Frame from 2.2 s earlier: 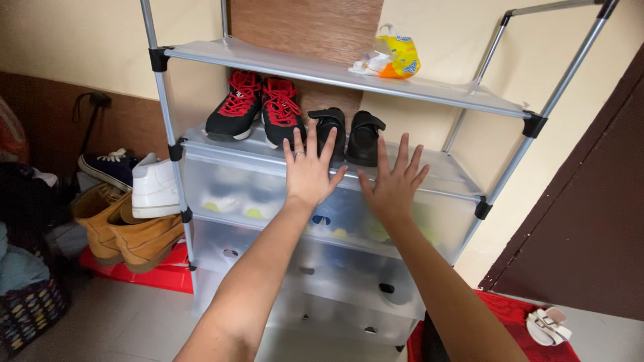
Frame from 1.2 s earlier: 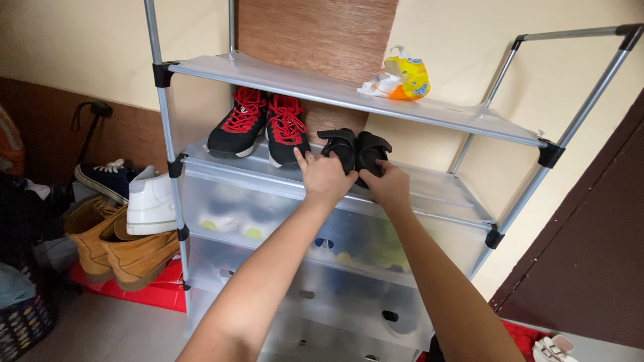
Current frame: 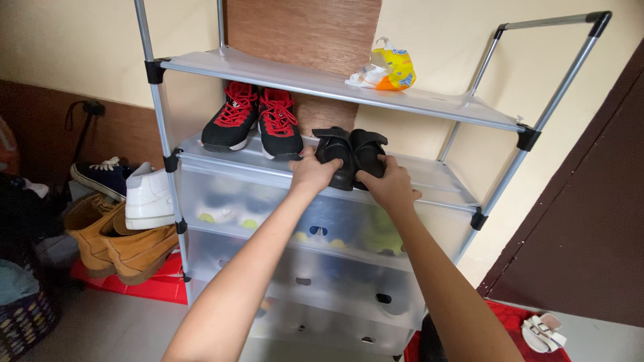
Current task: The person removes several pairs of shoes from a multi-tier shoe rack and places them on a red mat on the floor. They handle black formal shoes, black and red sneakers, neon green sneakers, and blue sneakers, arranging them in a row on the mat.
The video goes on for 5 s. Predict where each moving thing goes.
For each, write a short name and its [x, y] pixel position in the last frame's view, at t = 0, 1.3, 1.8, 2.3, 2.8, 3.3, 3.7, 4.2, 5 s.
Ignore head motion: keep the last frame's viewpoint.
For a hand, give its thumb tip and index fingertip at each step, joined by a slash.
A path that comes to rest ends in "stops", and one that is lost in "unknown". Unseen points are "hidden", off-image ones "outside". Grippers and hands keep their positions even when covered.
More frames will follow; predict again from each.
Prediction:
black strap formal shoe: [336, 157] [334, 176] [328, 194] [327, 203] [322, 210] [331, 212] [344, 212] [417, 289] [367, 259]
black strap formal shoe: [368, 156] [378, 176] [372, 193] [371, 198] [360, 185] [372, 183] [378, 177] [357, 173] [295, 234]
left hand: [341, 161]/[311, 149] [336, 207]/[310, 178] [329, 226]/[304, 196] [329, 237]/[304, 203] [344, 239]/[323, 220] [358, 237]/[332, 217] [316, 235]/[319, 212] [272, 207]/[279, 194] [292, 231]/[325, 227]
right hand: [356, 177]/[380, 158] [375, 212]/[396, 192] [371, 232]/[389, 212] [374, 239]/[393, 214] [381, 224]/[386, 209] [377, 221]/[381, 212] [392, 212]/[392, 204] [397, 187]/[392, 183] [349, 174]/[369, 137]

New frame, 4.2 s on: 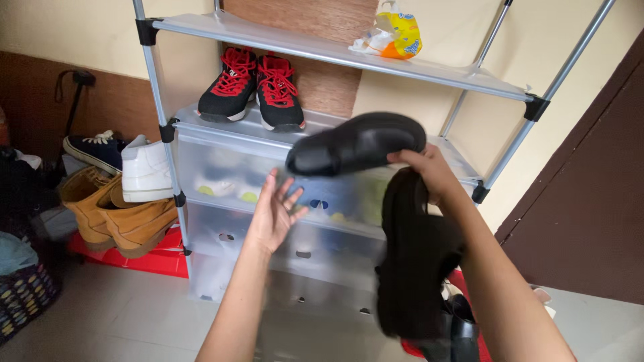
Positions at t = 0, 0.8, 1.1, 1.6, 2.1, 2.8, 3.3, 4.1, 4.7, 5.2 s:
black strap formal shoe: [415, 256] [367, 228] [352, 236] [326, 203] [325, 202] [331, 204] [355, 194] [353, 182] [354, 187] [350, 180]
black strap formal shoe: [357, 144] [296, 203] [307, 212] [278, 196] [280, 197] [293, 190] [308, 176] [309, 177] [310, 181] [312, 174]
left hand: [272, 176]/[278, 166] [293, 200]/[325, 197] [296, 201]/[324, 199] [278, 196]/[300, 197] [278, 194]/[293, 200] [291, 199]/[313, 204] [306, 199]/[305, 182] [311, 199]/[307, 184] [312, 204]/[305, 182] [287, 177]/[313, 185]
right hand: [397, 158]/[392, 155] [350, 144]/[370, 107] [335, 138]/[342, 120] [370, 159]/[362, 157] [359, 192]/[358, 189] [355, 207]/[336, 208] [359, 219]/[375, 193] [346, 213]/[369, 193] [343, 217]/[369, 201] [344, 206]/[360, 210]

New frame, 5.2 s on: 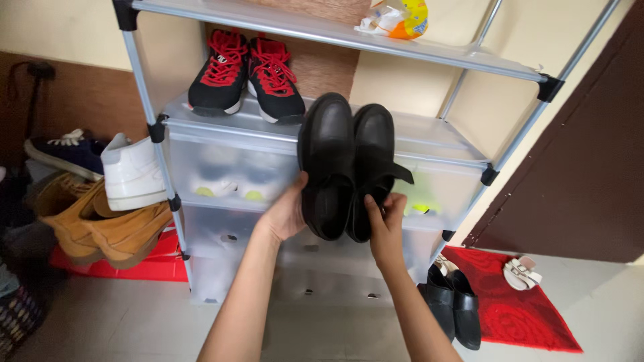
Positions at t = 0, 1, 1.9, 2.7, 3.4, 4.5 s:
black strap formal shoe: [373, 170] [468, 190] [580, 255] [541, 282] [516, 283] [508, 288]
black strap formal shoe: [327, 166] [391, 183] [505, 245] [496, 275] [484, 279] [478, 285]
left hand: [302, 171]/[327, 177] [360, 182]/[399, 193] [489, 243]/[510, 255] [488, 274]/[482, 284] [486, 332]/[474, 311] [488, 330]/[475, 298]
right hand: [369, 198]/[385, 202] [421, 266]/[426, 243] [525, 313]/[544, 300] [505, 314]/[519, 314] [488, 311]/[498, 310] [475, 309]/[485, 289]

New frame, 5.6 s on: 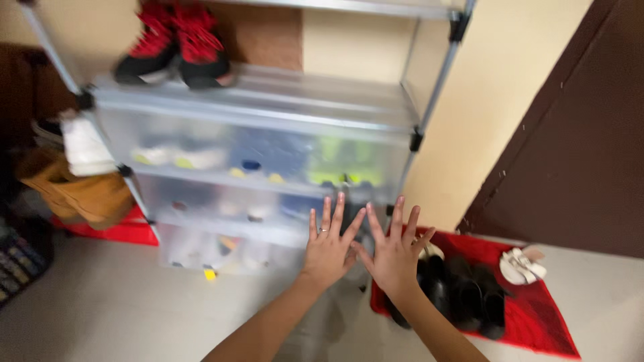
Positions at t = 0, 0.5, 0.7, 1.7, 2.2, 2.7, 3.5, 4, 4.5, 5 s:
black and red sneaker: [148, 47] [148, 47] [148, 47] [161, 68] [165, 67] [146, 65] [147, 90] [188, 99] [186, 145] [192, 179]
black and red sneaker: [202, 48] [202, 48] [202, 48] [199, 69] [204, 67] [194, 68] [209, 89] [228, 94] [238, 135] [245, 170]
left hand: [354, 255]/[362, 211] [275, 201]/[267, 149] [245, 191]/[231, 138] [183, 122]/[178, 87] [176, 108]/[173, 93] [180, 114]/[171, 95] [184, 136]/[168, 121] [181, 120]/[197, 125] [193, 193]/[189, 158] [205, 222]/[204, 184]
right hand: [353, 245]/[369, 207] [271, 198]/[284, 153] [243, 186]/[255, 140] [209, 120]/[213, 79] [215, 112]/[220, 84] [212, 109]/[224, 93] [223, 119]/[234, 115] [245, 118]/[268, 122] [258, 191]/[273, 153] [267, 220]/[280, 182]

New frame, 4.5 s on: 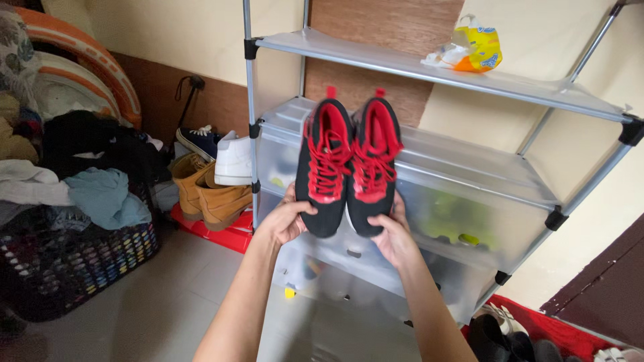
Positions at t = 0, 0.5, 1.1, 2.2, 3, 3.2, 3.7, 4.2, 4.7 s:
black and red sneaker: [325, 168] [327, 202] [340, 204] [335, 205] [308, 201] [309, 199] [319, 197] [343, 221] [352, 250]
black and red sneaker: [373, 167] [376, 202] [391, 202] [378, 182] [336, 168] [336, 168] [333, 146] [329, 166] [314, 210]
left hand: [313, 211]/[311, 177] [321, 242]/[319, 203] [337, 239]/[331, 209] [349, 236]/[325, 208] [332, 222]/[315, 206] [331, 219]/[316, 206] [339, 233]/[320, 210] [248, 231]/[275, 231] [265, 223]/[283, 209]
right hand: [373, 221]/[388, 186] [377, 252]/[391, 215] [391, 250]/[407, 214] [400, 221]/[420, 209] [347, 223]/[383, 184] [350, 219]/[382, 181] [367, 187]/[384, 151] [379, 187]/[377, 152] [371, 200]/[347, 170]

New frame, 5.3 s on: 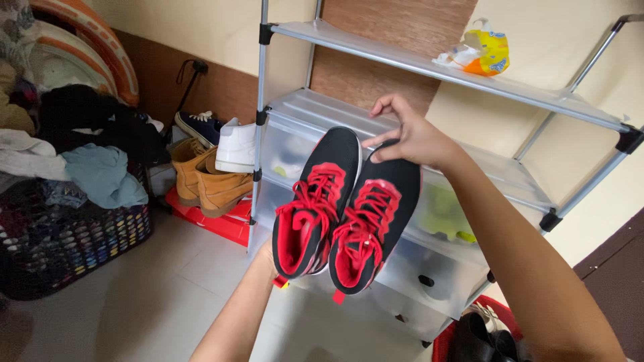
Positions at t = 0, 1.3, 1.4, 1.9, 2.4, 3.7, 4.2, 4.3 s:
black and red sneaker: [374, 223] [398, 240] [395, 232] [384, 224] [391, 235] [404, 229] stops
black and red sneaker: [317, 202] [328, 224] [326, 221] [324, 204] [342, 209] [356, 216] stops
left hand: [295, 202]/[330, 214] [328, 209]/[360, 213] [321, 207]/[354, 210] [305, 198]/[341, 203] [321, 204]/[350, 219] [334, 215]/[334, 197] [345, 235]/[336, 193] [348, 248]/[337, 192]
right hand: [377, 158]/[373, 112] [381, 166]/[381, 161] [389, 164]/[392, 154] [419, 241]/[390, 218] [429, 235]/[393, 228] [417, 238]/[407, 225] stops

